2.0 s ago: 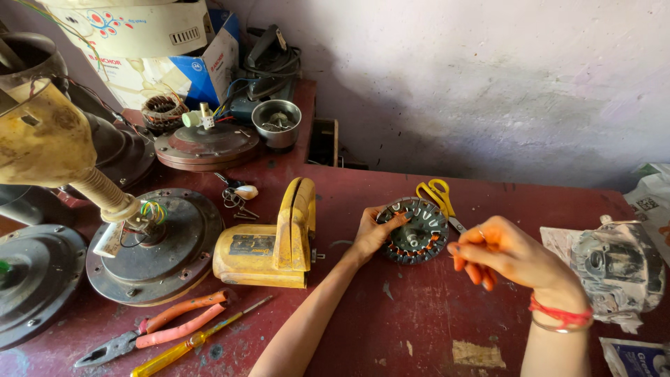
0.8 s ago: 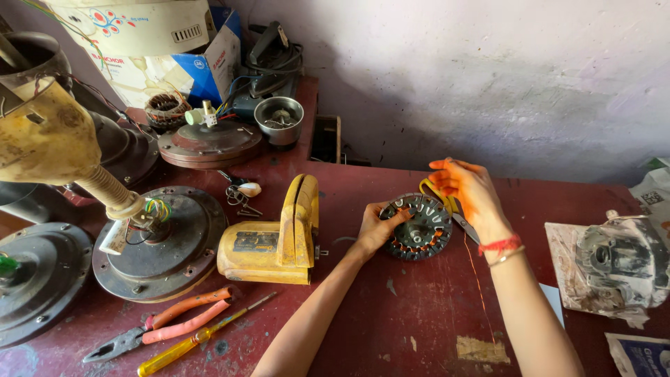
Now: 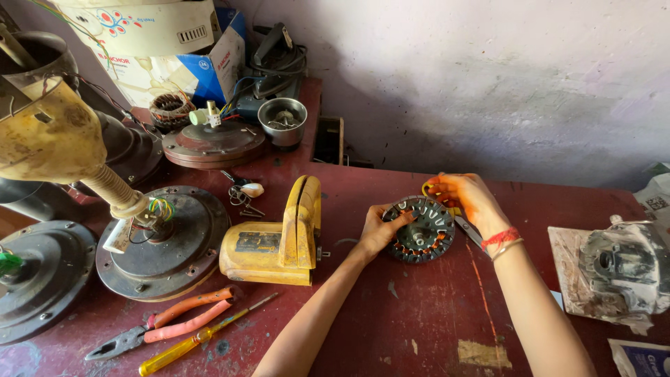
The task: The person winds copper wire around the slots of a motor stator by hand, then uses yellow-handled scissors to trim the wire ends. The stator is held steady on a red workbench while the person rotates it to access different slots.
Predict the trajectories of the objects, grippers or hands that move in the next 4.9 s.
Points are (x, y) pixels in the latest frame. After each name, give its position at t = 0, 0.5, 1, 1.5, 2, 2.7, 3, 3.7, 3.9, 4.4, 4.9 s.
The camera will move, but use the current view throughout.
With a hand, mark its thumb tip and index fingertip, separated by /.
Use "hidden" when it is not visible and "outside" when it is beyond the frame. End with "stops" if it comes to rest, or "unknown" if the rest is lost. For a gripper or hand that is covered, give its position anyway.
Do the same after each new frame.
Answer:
thin copper wire: (478, 279) (468, 282) (467, 289) (480, 280) (497, 317) (422, 217) (434, 229) (449, 212) (438, 196) (480, 287) (472, 287)
left hand: (414, 217)/(413, 217) (414, 217)/(412, 206) (416, 217)/(413, 209) (417, 217)/(413, 203) (416, 217)/(410, 201) (414, 219)/(411, 205) (412, 218)/(411, 207) (410, 217)/(410, 210) (410, 215)/(411, 210) (412, 216)/(413, 209) (416, 218)/(415, 205)
right hand: (443, 176)/(432, 185) (426, 190)/(434, 185) (420, 190)/(421, 199) (415, 189)/(419, 186) (415, 202)/(412, 197) (427, 220)/(426, 213) (445, 232)/(443, 225) (455, 212)/(459, 207) (446, 195)/(451, 192) (422, 183)/(425, 179) (420, 199)/(419, 199)

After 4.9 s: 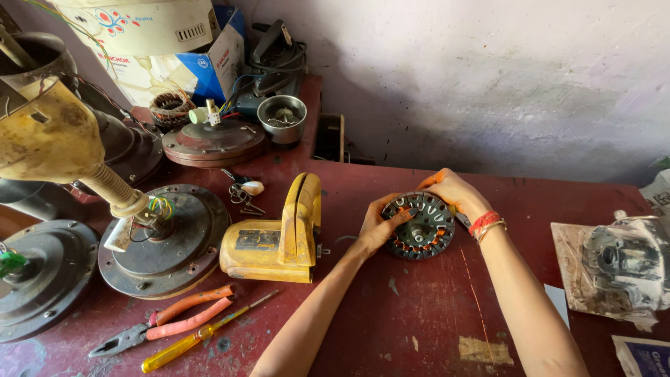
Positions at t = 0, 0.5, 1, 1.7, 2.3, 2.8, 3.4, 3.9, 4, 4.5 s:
thin copper wire: (471, 283) (485, 278) (467, 283) (409, 204) (430, 225) (495, 310) (464, 309) (456, 302) stops
right hand: (418, 195)/(418, 195) (439, 189)/(436, 185) (414, 188)/(411, 185) (412, 201)/(411, 197) (436, 224)/(436, 220) (434, 234)/(436, 229) (438, 236)/(439, 232) (451, 227)/(449, 217) (449, 226)/(449, 217) (446, 230)/(444, 225)

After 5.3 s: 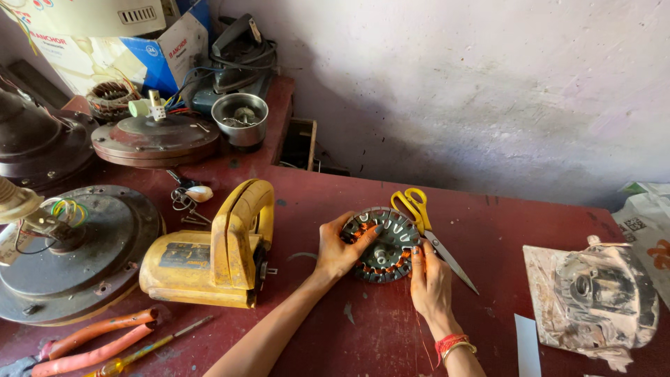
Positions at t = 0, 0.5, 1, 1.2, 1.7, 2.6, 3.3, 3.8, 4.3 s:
thin copper wire: (422, 335) (427, 335) (423, 328) (416, 325) (418, 322) (436, 327) (424, 322) (427, 319) (422, 316)
right hand: (417, 250)/(411, 245) (418, 252)/(421, 239) (417, 253)/(416, 246) (407, 254)/(409, 245) (411, 254)/(431, 233) (404, 256)/(401, 244) (393, 264)/(396, 263) (403, 256)/(399, 256) (396, 263)/(395, 253)

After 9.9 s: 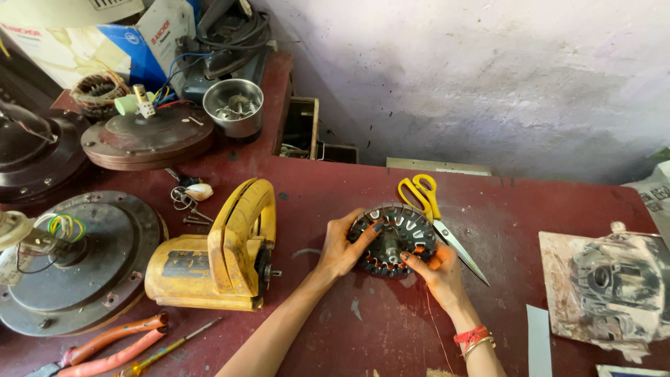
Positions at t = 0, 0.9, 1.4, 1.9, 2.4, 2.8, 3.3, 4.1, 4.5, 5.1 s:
thin copper wire: (432, 319) (432, 331) (452, 327) (415, 186) (471, 314) (481, 354) (386, 214) (387, 226) (395, 241) (401, 250)
left hand: (377, 227)/(374, 221) (381, 228)/(377, 216) (390, 231)/(387, 217) (390, 226)/(386, 216) (392, 227)/(399, 206) (389, 227)/(391, 220) (392, 225)/(389, 221) (390, 227)/(383, 207) (392, 232)/(393, 216) (394, 228)/(397, 219)
right hand: (405, 257)/(407, 246) (418, 248)/(434, 225) (429, 251)/(421, 252) (419, 174)/(422, 173) (393, 180)/(399, 177) (389, 193)/(398, 187) (392, 212)/(390, 206) (395, 232)/(392, 221) (406, 248)/(403, 239) (408, 255)/(408, 248)

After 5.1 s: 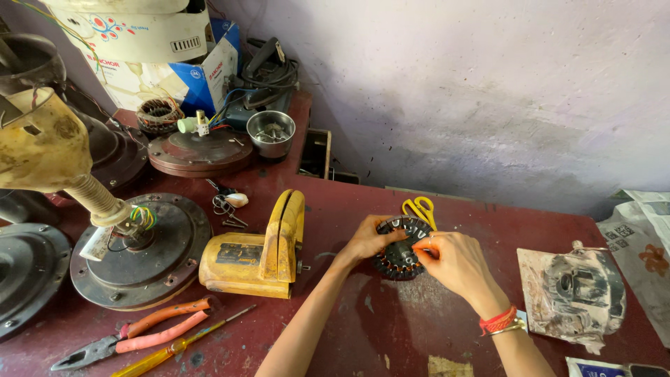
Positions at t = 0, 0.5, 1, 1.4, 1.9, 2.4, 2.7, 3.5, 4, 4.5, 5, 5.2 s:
thin copper wire: (412, 249) (474, 315) (473, 311) (469, 311) (465, 310) (396, 216) (407, 220) (415, 248) (418, 258) (485, 316) (464, 308) (460, 304)
left hand: (405, 234)/(407, 228) (405, 234)/(406, 225) (407, 234)/(406, 226) (407, 235)/(406, 224) (405, 237)/(403, 212) (405, 237)/(404, 224) (406, 236)/(404, 226) (405, 239)/(402, 223) (408, 238)/(407, 227) stops
right hand: (419, 252)/(418, 248) (432, 211)/(431, 207) (415, 210)/(414, 204) (407, 211)/(413, 206) (402, 211)/(411, 206) (400, 214)/(402, 211) (411, 217)/(411, 212) (422, 248)/(418, 243) (424, 259)/(425, 254) (443, 206)/(442, 203) (420, 200)/(420, 198) (415, 207)/(416, 204)

